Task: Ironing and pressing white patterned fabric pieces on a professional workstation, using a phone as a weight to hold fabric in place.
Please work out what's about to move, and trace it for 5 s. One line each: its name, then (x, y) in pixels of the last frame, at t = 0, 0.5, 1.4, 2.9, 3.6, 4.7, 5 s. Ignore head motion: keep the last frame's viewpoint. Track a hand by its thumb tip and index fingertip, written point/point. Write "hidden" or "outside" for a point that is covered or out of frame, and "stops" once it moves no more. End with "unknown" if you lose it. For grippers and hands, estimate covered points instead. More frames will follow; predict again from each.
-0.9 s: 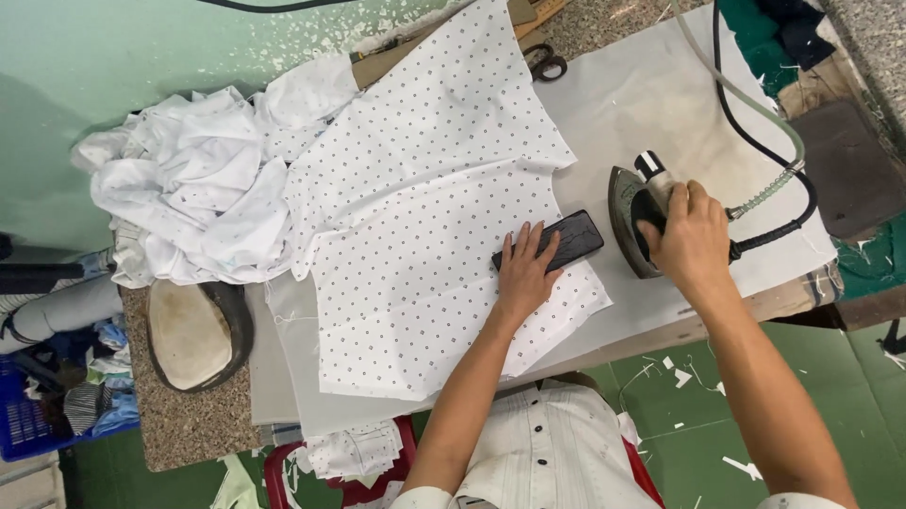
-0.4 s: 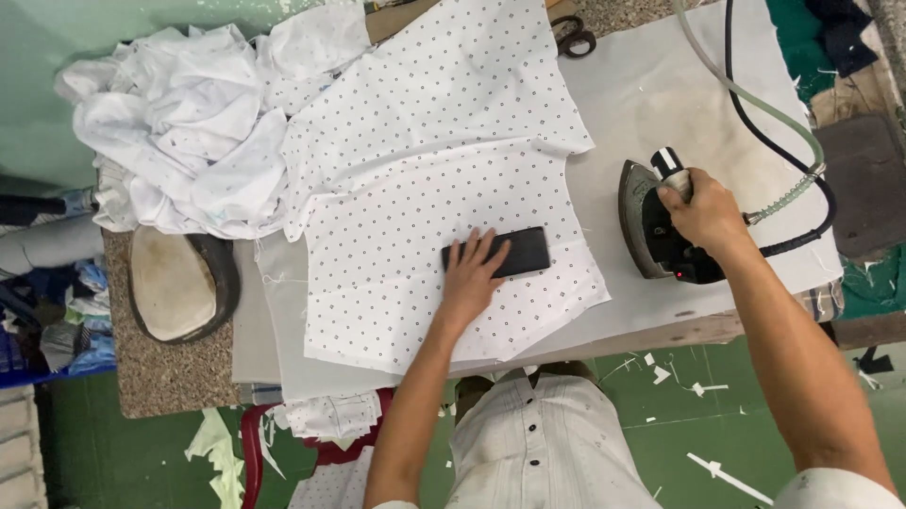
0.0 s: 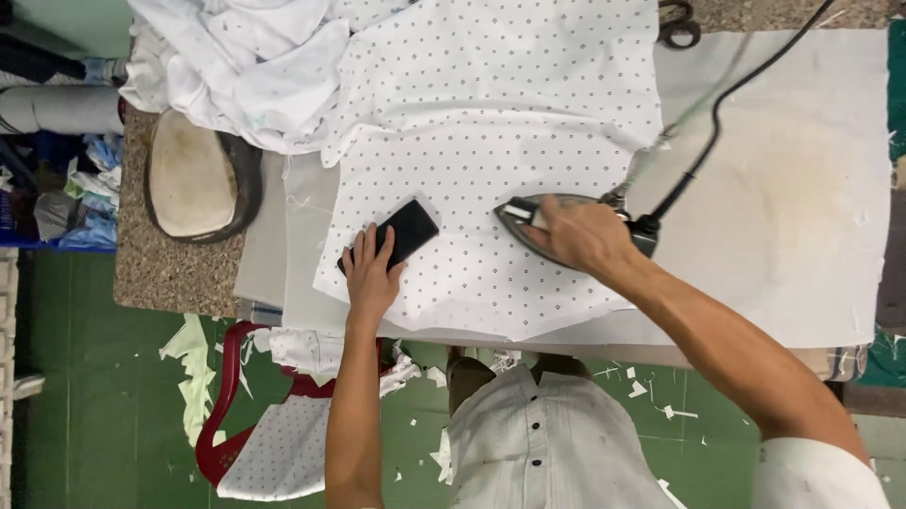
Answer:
steam iron: (573, 230) (393, 261) (532, 275) (585, 264) (741, 258) (523, 262) (439, 280)
black smartphone: (391, 238) (287, 270) (389, 244) (447, 243) (607, 247) (392, 247) (344, 256)
left hand: (402, 262)/(392, 228) (307, 280)/(278, 259) (408, 260)/(389, 231) (458, 266)/(458, 234) (602, 272)/(623, 239) (394, 275)/(403, 240) (354, 279)/(348, 243)
right hand: (528, 230)/(553, 222) (352, 277)/(372, 256) (499, 308)/(506, 276) (563, 239)/(596, 239) (711, 299)/(768, 258) (484, 257)/(504, 239) (397, 298)/(411, 277)

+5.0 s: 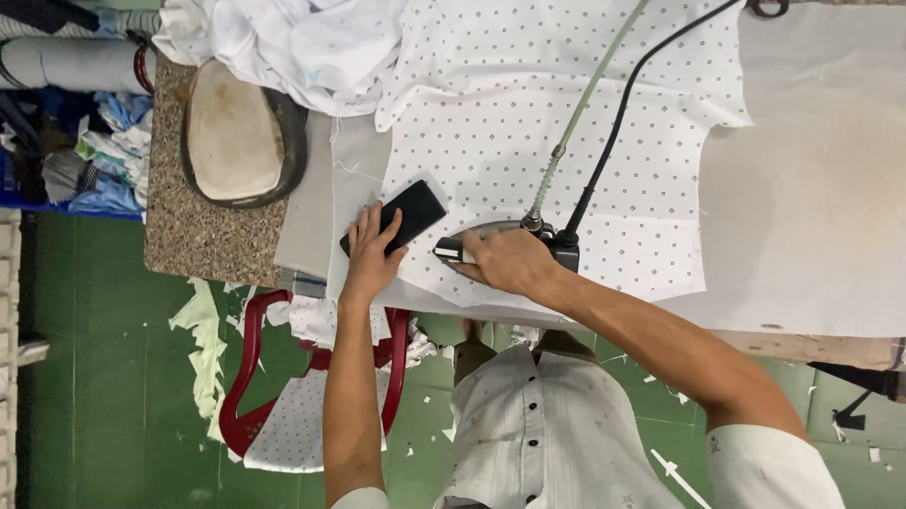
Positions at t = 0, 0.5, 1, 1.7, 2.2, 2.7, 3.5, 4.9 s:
steam iron: (507, 250) (606, 278) (759, 306) (810, 225) (801, 188) (801, 178) stops
black smartphone: (396, 222) (444, 228) (660, 227) (519, 208) (459, 179) (535, 149) (533, 137) (321, 202)
white dotted fabric piece: (552, 127) (552, 127) (552, 127) (552, 127) (552, 127) (554, 122) (534, 140) (534, 140)
dark tailor's scissors: (766, 7) (766, 7) (766, 7) (766, 7) (766, 7) (766, 7) (706, 8) (659, 247)
left hand: (405, 247)/(401, 209) (450, 253)/(450, 215) (647, 255)/(663, 224) (522, 235)/(524, 200) (464, 207)/(460, 178) (539, 184)/(535, 155) (537, 176)/(535, 148) (439, 185)/(418, 150)
right hand: (462, 267)/(475, 246) (581, 317)/(574, 289) (713, 318)/(729, 297) (831, 177)/(847, 197) (830, 142)/(852, 152) (695, 5)/outside outside (640, 296)/(669, 278)

